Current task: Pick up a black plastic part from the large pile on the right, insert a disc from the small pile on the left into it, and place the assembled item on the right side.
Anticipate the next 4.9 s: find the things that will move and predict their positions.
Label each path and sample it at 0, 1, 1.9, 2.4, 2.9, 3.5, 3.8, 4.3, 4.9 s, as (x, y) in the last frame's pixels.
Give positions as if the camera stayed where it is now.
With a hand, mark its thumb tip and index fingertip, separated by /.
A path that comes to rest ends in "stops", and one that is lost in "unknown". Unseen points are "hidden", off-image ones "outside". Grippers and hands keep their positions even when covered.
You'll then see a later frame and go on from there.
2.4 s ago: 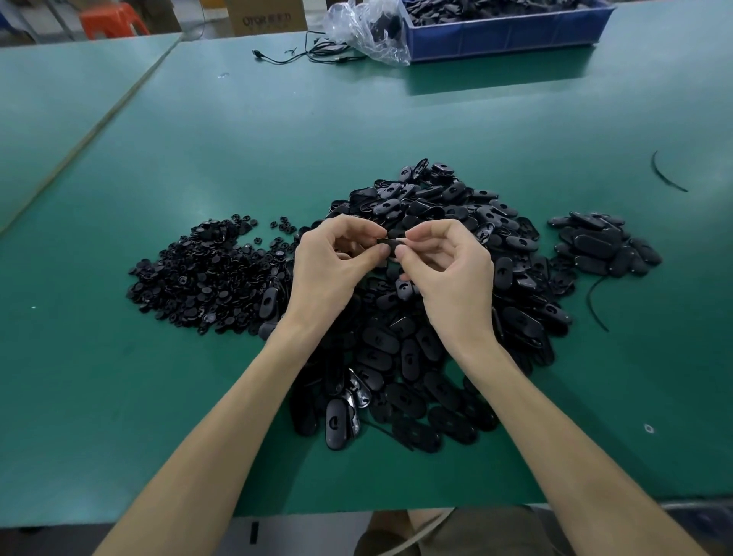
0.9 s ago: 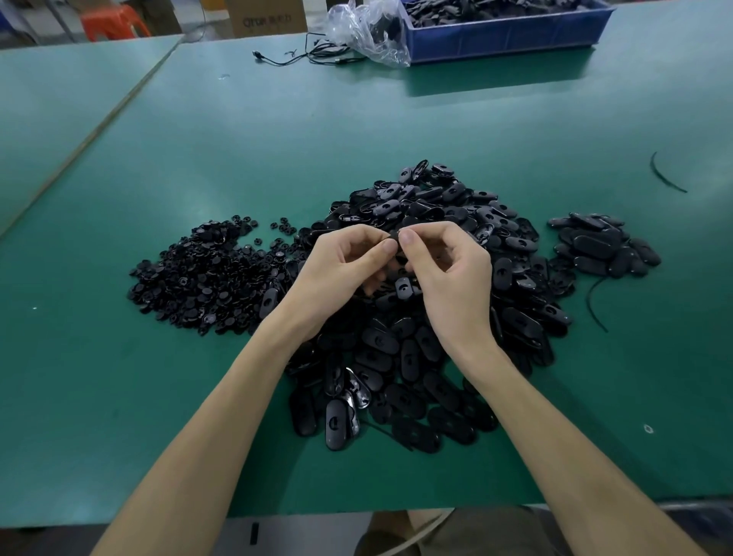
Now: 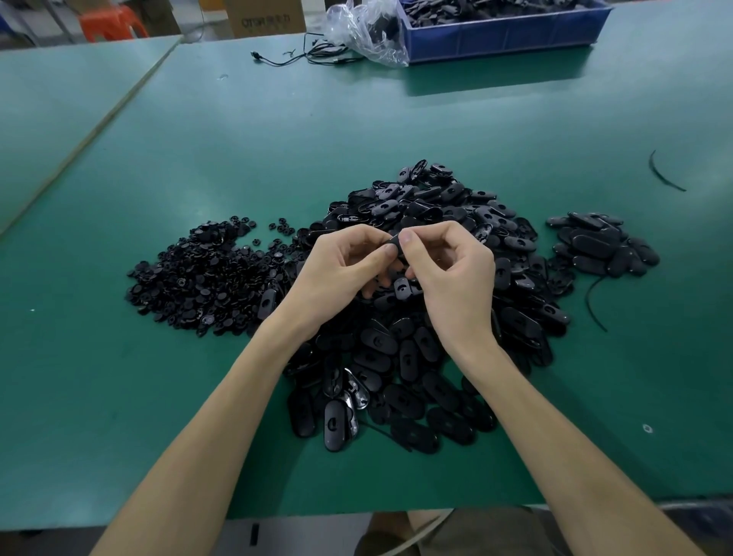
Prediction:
black oval plastic shell: (396, 244) (395, 247) (522, 199) (607, 236) hidden hidden hidden hidden hidden
black oval plastic shell: hidden hidden hidden hidden hidden (393, 271) (395, 269) (393, 264) (391, 255)
left hand: (388, 250)/(396, 253) (388, 254)/(396, 253) (512, 200)/(509, 200) (567, 232)/(586, 222) (442, 181)/(472, 171) (276, 241)/(265, 231) (283, 239)/(282, 240) (295, 214)/(297, 215) (364, 241)/(367, 230)
right hand: (408, 233)/(407, 234) (407, 235)/(406, 242) (403, 273)/(400, 275) unknown

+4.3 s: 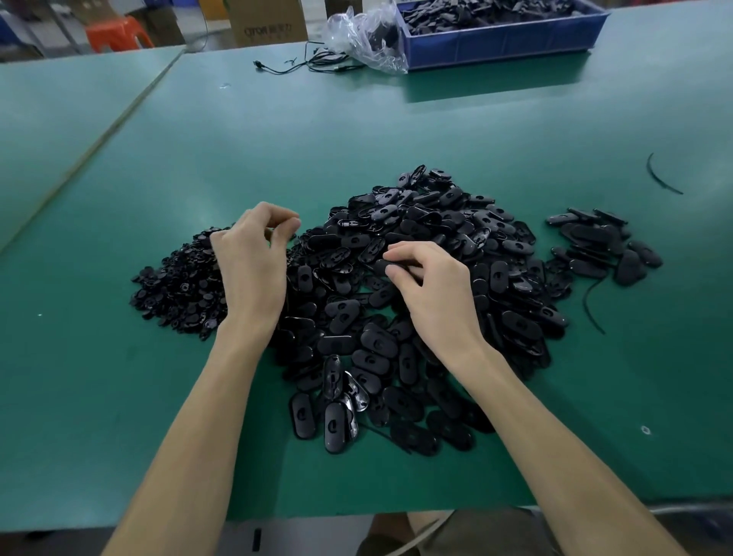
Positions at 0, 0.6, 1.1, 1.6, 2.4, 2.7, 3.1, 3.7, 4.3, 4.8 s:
black oval plastic shell: (392, 268) (390, 259) (389, 257) (402, 239) (390, 240) (389, 240) (389, 239) (382, 239) (377, 240) (377, 244)
left hand: (295, 219)/(298, 220) (363, 245)/(366, 235) (370, 243)/(366, 235) (365, 238)/(360, 234) (374, 243)/(374, 237) (376, 245)/(370, 242) (381, 249)/(375, 243) (375, 248)/(371, 245) (386, 257)/(359, 228) (386, 259)/(378, 237)
right hand: (395, 267)/(387, 255) (403, 258)/(397, 242) (402, 257)/(397, 242) (412, 246)/(406, 230) (405, 249)/(404, 232) (403, 248)/(404, 234) (401, 248)/(402, 234) (388, 256)/(391, 238) (395, 250)/(386, 234) (398, 248)/(384, 238)

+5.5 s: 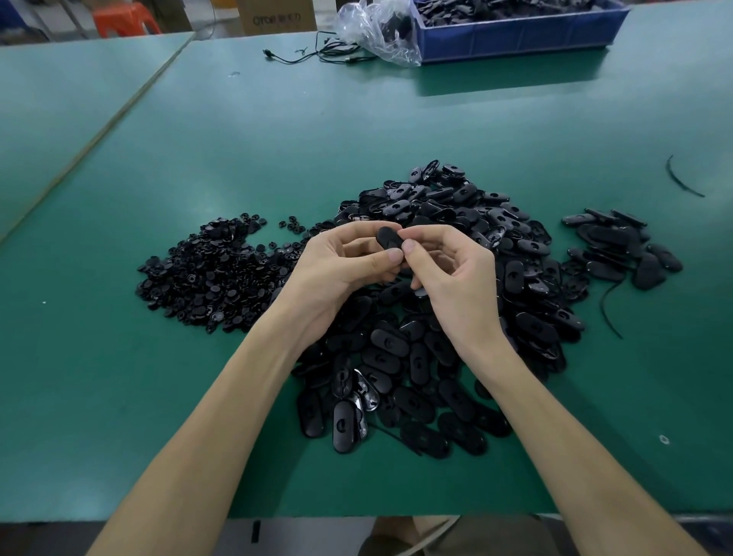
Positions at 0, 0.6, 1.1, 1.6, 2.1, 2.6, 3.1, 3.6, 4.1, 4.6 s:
left hand: (398, 258)/(399, 235) (397, 261)/(403, 238) (397, 256)/(403, 234) (394, 247)/(404, 226) (395, 253)/(403, 229) (394, 250)/(402, 228) (393, 246)/(397, 229) (392, 252)/(396, 242) (391, 255)/(399, 251) (386, 265)/(399, 255)
right hand: (410, 244)/(402, 236) (404, 250)/(397, 242) (404, 249)/(398, 242) (398, 250)/(400, 235) (399, 249)/(400, 236) (398, 249)/(399, 235) (406, 246)/(403, 237) (409, 244)/(410, 232) (408, 246)/(410, 232) (399, 255)/(401, 242)

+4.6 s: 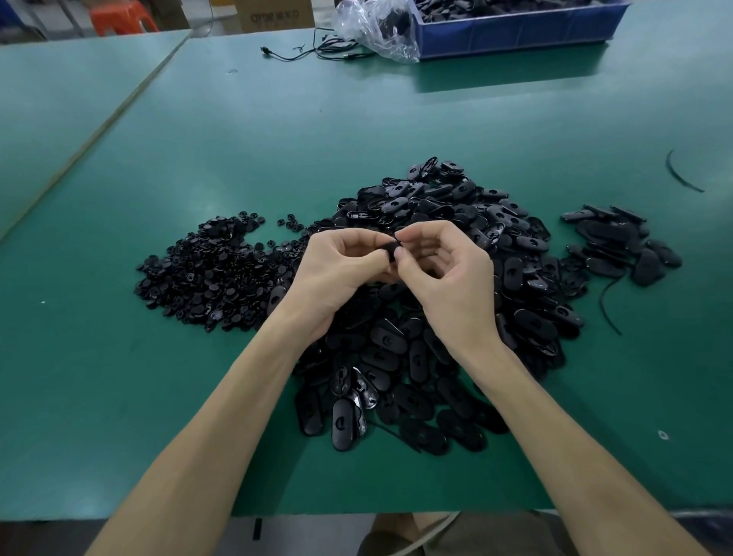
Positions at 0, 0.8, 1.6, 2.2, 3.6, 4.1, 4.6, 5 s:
black oval plastic shell: (392, 250) (400, 245) (519, 208) (618, 238) (615, 251) stops
black oval plastic shell: hidden hidden hidden hidden (395, 278) (396, 276) (400, 269) (403, 260)
left hand: (384, 263)/(397, 253) (392, 255)/(400, 244) (491, 206)/(504, 194) (592, 240)/(598, 222) (249, 232)/(252, 234) (243, 225)/(252, 222) (243, 209)/(247, 216) (325, 226)/(332, 216)
right hand: (397, 253)/(399, 239) (411, 245)/(409, 233) (395, 275)/(404, 279) (382, 278)/(378, 256) (388, 281)/(384, 254) (395, 279)/(388, 254) (393, 275)/(385, 255) (398, 266)/(397, 244)

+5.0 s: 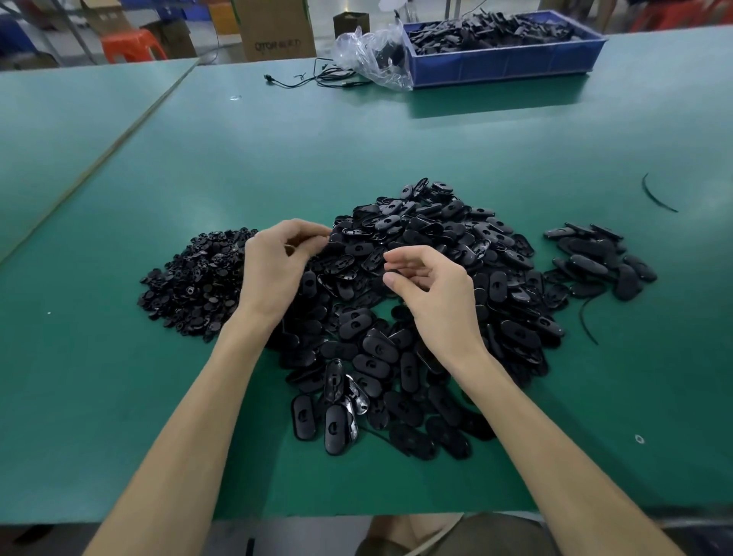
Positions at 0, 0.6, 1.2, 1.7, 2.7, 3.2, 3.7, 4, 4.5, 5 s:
black oval plastic shell: (394, 273) (392, 260) (393, 255) (398, 244) (395, 252) (391, 254) (390, 254) (388, 254) (384, 254) (395, 257)
small black disc: (330, 237) (356, 236) (380, 247) (378, 243) (382, 240) hidden hidden hidden hidden hidden
left hand: (322, 241)/(328, 232) (357, 247)/(350, 226) (373, 251)/(379, 241) (370, 245)/(372, 241) (374, 245)/(379, 235) (376, 251)/(375, 247) (380, 256)/(377, 254) (379, 257)/(374, 258) (380, 259)/(375, 233) (384, 263)/(392, 258)
right hand: (389, 278)/(388, 258) (401, 264)/(406, 246) (401, 264)/(407, 245) (400, 259)/(405, 238) (400, 263)/(403, 238) (401, 265)/(398, 247) (397, 267)/(395, 250) (396, 269)/(393, 252) (399, 267)/(391, 249) (404, 259)/(399, 248)

